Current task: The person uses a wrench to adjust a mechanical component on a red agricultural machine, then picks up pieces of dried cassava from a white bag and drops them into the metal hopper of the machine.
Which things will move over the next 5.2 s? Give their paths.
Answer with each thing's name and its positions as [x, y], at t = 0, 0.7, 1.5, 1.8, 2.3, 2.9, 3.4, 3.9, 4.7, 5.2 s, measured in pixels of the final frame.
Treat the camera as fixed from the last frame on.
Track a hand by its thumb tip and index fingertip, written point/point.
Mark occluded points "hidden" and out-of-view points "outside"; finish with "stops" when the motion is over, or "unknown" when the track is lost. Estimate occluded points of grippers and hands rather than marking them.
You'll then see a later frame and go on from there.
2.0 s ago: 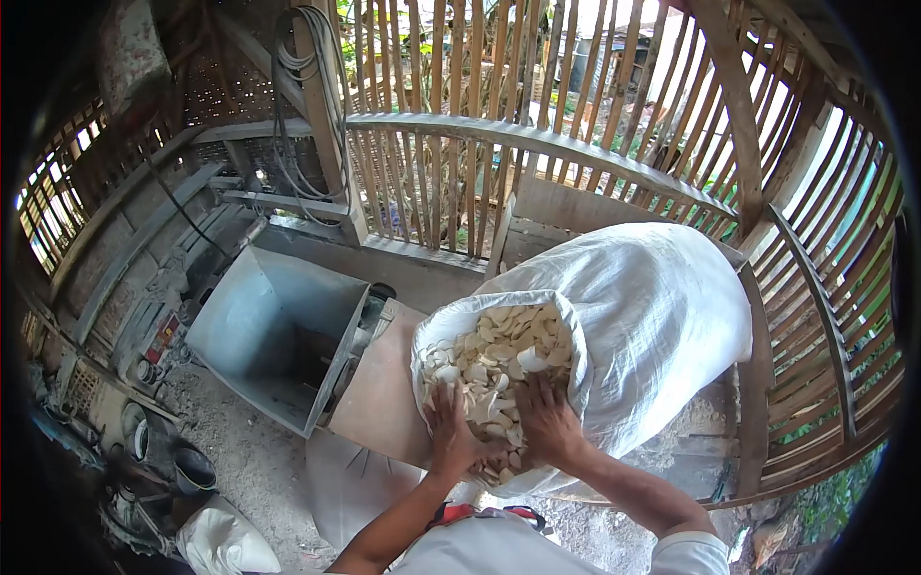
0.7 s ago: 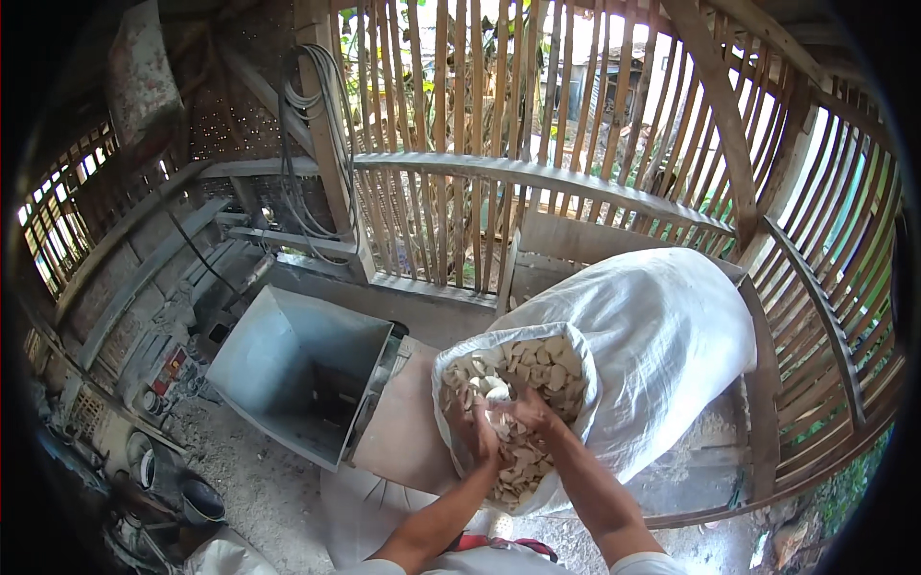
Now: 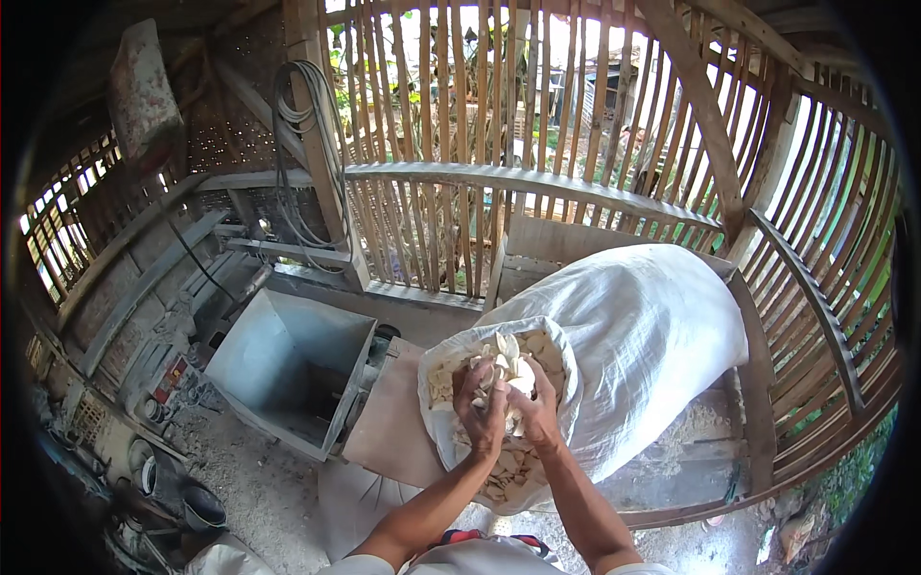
handful of dried cassava pieces: [502, 378] [351, 273] [275, 320] [278, 326] [273, 324] [269, 324] [271, 330] [276, 331] [296, 333] hidden
left hand: [501, 383]/[491, 365] [332, 278]/[312, 251] [273, 312]/[258, 298] [263, 313]/[251, 303] [253, 310]/[245, 307] [250, 313]/[242, 310] [252, 313]/[251, 318] [257, 312]/[259, 317] [261, 315]/[258, 315] [258, 313]/[259, 323]
right hand: [502, 388]/[514, 359] [334, 285]/[357, 233] [276, 340]/[289, 304] [279, 339]/[287, 305] [281, 342]/[285, 311] [277, 337]/[288, 308] [274, 342]/[285, 303] [287, 334]/[286, 310] [305, 338]/[284, 309] [312, 360]/[285, 344]

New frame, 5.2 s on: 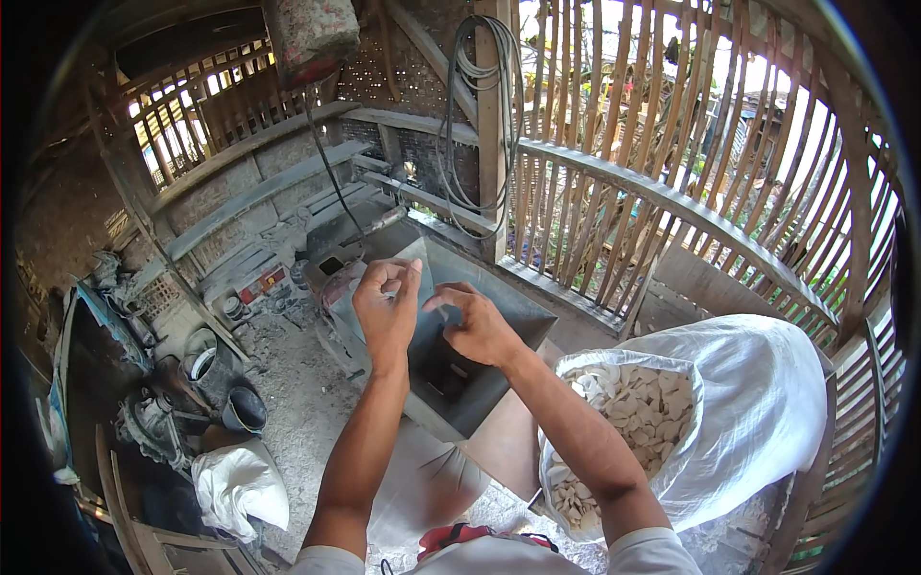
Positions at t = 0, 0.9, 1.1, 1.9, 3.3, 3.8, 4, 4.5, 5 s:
handful of dried cassava pieces: hidden hidden [595, 400] [595, 410] [645, 381] [535, 254] [455, 277] [440, 285] [435, 276]
left hand: [414, 265]/[410, 277] [588, 410]/[561, 384] [598, 422]/[576, 392] [612, 422]/[572, 389] [662, 385]/[655, 339] [555, 251]/[525, 182] [477, 274]/[446, 217] [438, 283]/[420, 254] [425, 272]/[409, 259]
right hand: [454, 331]/[430, 306] [608, 356]/[622, 345] [604, 373]/[622, 355] [584, 390]/[600, 385] [662, 353]/[651, 350] [539, 204]/[523, 206] [455, 234]/[449, 233] [434, 280]/[445, 262] [437, 283]/[451, 266]

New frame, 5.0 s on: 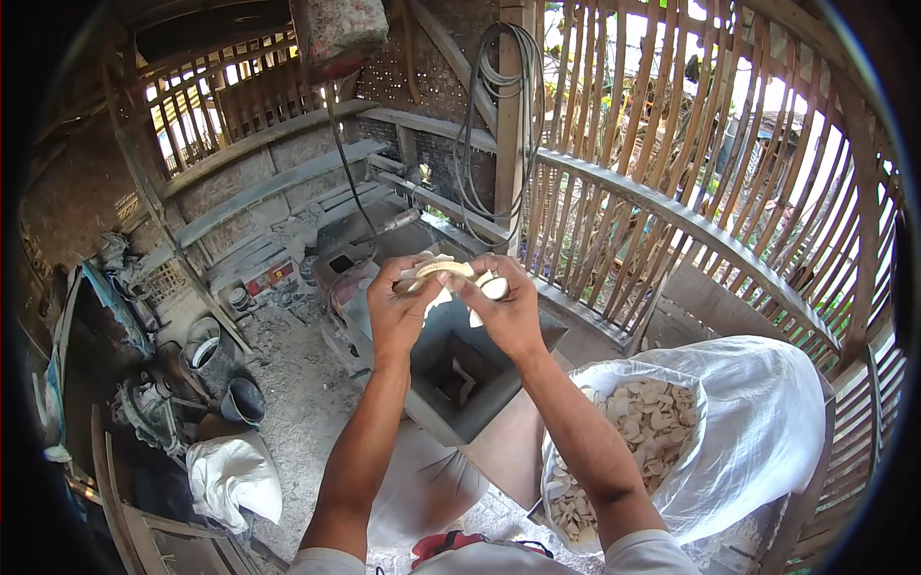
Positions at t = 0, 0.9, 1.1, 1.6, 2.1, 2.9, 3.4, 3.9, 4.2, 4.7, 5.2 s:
left hand: [444, 276]/[429, 262] [444, 271]/[431, 267] [443, 274]/[431, 268] [442, 280]/[432, 268] [441, 282]/[436, 267] [431, 296]/[437, 284] [420, 416]/[424, 410] [564, 480]/[570, 455] [588, 486]/[573, 436] [584, 510]/[566, 439] [605, 452]/[583, 405]
right hand: [456, 288]/[471, 272] [459, 295]/[474, 278] [461, 295]/[479, 276] [461, 294]/[481, 274] [470, 297]/[475, 276] [465, 295]/[470, 284] [604, 434]/[615, 413] [599, 536]/[609, 520] [604, 538]/[617, 515] [585, 509]/[632, 464] [580, 476]/[634, 422]

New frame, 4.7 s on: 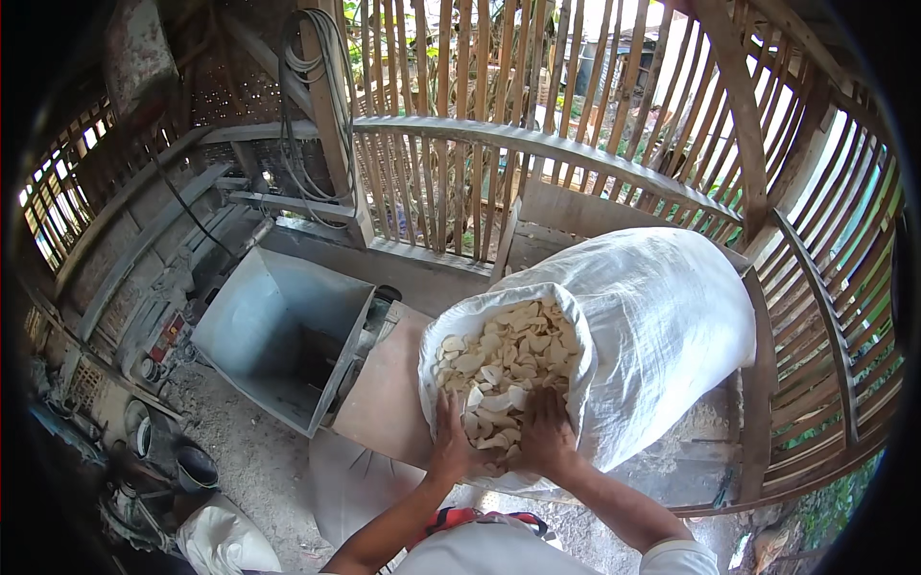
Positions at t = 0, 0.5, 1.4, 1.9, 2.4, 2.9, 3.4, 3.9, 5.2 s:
handful of dried cassava pieces: hidden [490, 381] [479, 355] [485, 364] [519, 340] [309, 221] [268, 275] [271, 280] [283, 283]
left hand: [507, 455]/[454, 392] [500, 393]/[459, 353] [491, 364]/[479, 356] [467, 368]/[477, 355] [500, 345]/[510, 323] [278, 226]/[298, 198] [231, 265]/[259, 259] [227, 269]/[253, 273] [256, 275]/[262, 273]
right hand: [508, 454]/[534, 396] [489, 423]/[522, 353] [483, 364]/[492, 330] [481, 366]/[489, 339] [512, 342]/[543, 305] [297, 225]/[330, 170] [266, 296]/[277, 241] [267, 305]/[272, 248] [267, 293]/[281, 264]

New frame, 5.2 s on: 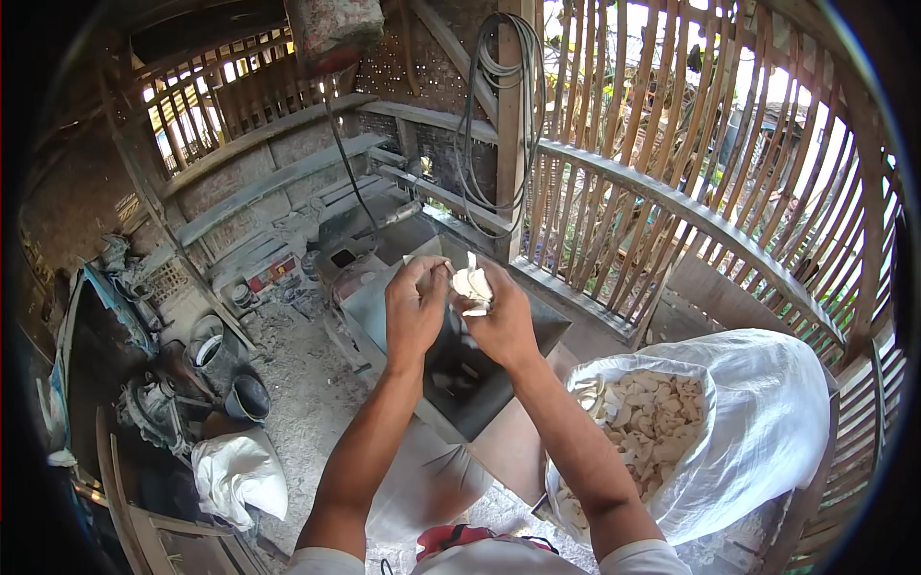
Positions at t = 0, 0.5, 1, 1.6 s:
handful of dried cassava pieces: [469, 286] [468, 293] [465, 312] hidden
left hand: [439, 268]/[443, 266] [445, 271]/[444, 267] [441, 272]/[439, 266] [491, 400]/[488, 381]
right hand: [451, 291]/[471, 266] [453, 304]/[469, 267] [447, 312]/[460, 277] [619, 366]/[617, 355]

